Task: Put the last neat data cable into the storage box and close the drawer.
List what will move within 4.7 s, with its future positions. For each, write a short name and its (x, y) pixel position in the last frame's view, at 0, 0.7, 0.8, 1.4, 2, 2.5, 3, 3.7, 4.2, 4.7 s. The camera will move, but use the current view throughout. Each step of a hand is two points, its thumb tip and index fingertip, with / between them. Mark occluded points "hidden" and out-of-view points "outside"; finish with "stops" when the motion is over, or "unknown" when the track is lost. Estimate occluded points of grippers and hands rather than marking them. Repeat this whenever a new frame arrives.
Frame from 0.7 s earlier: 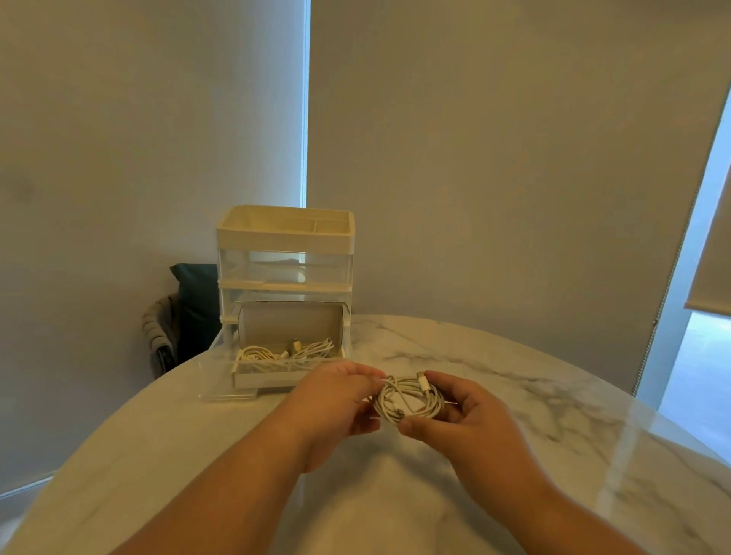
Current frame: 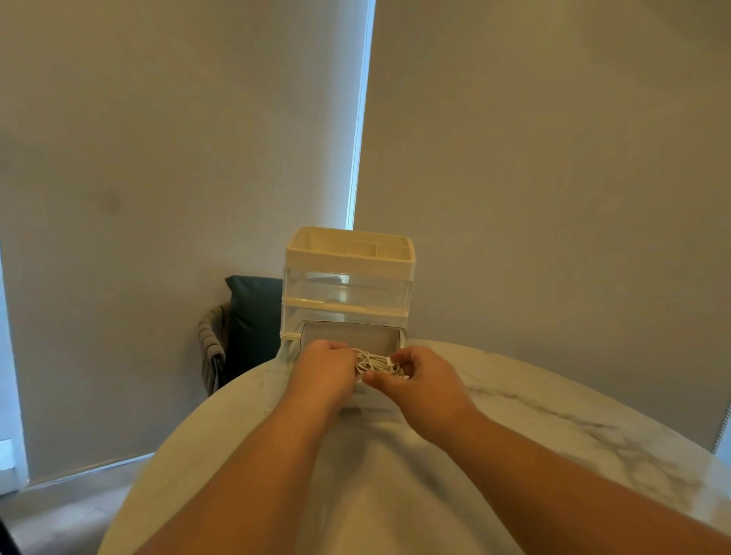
coiled white data cable: (376, 366) (329, 359) (327, 360) (331, 366) (337, 371) (337, 371) (337, 371) (337, 371) hidden hidden
white cardboard box with hinged lid: (351, 357) (351, 357) (351, 357) (351, 357) (351, 357) (351, 357) (349, 369) (348, 374) (346, 385) (346, 384)
left hand: (349, 354)/(352, 347) (312, 346)/(314, 347) (315, 354)/(313, 348) (319, 362)/(315, 354) (320, 347)/(315, 342) (310, 332)/(301, 299) (304, 324)/(306, 320) (299, 338)/(308, 338) (308, 371)/(306, 371) (308, 366)/(310, 354)
right hand: (363, 371)/(388, 360) (321, 358)/(341, 363) (326, 360)/(340, 375) (333, 369)/(340, 383) (348, 345)/(349, 366) (397, 335)/(422, 313) (403, 333)/(402, 325) (400, 347)/(394, 344) (387, 365)/(379, 368) (380, 368)/(376, 357)

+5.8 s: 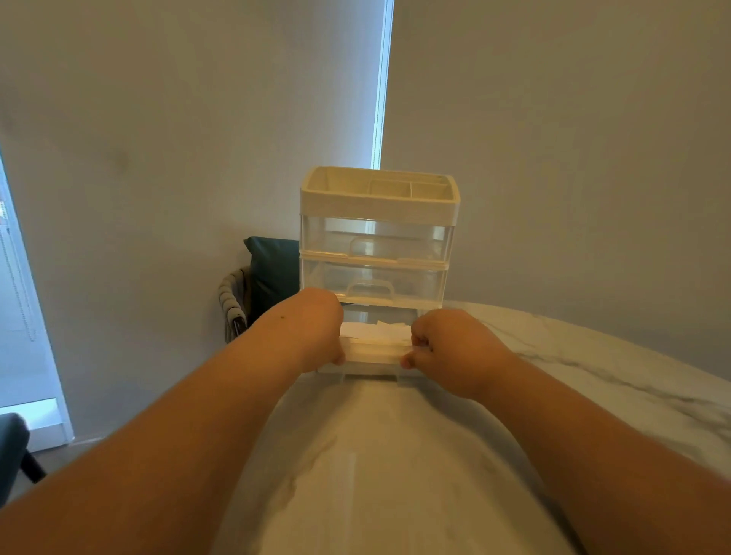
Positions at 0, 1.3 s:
left hand: (347, 353)/(334, 331) (371, 346)/(366, 329)
right hand: (401, 358)/(418, 355) (389, 346)/(389, 349)

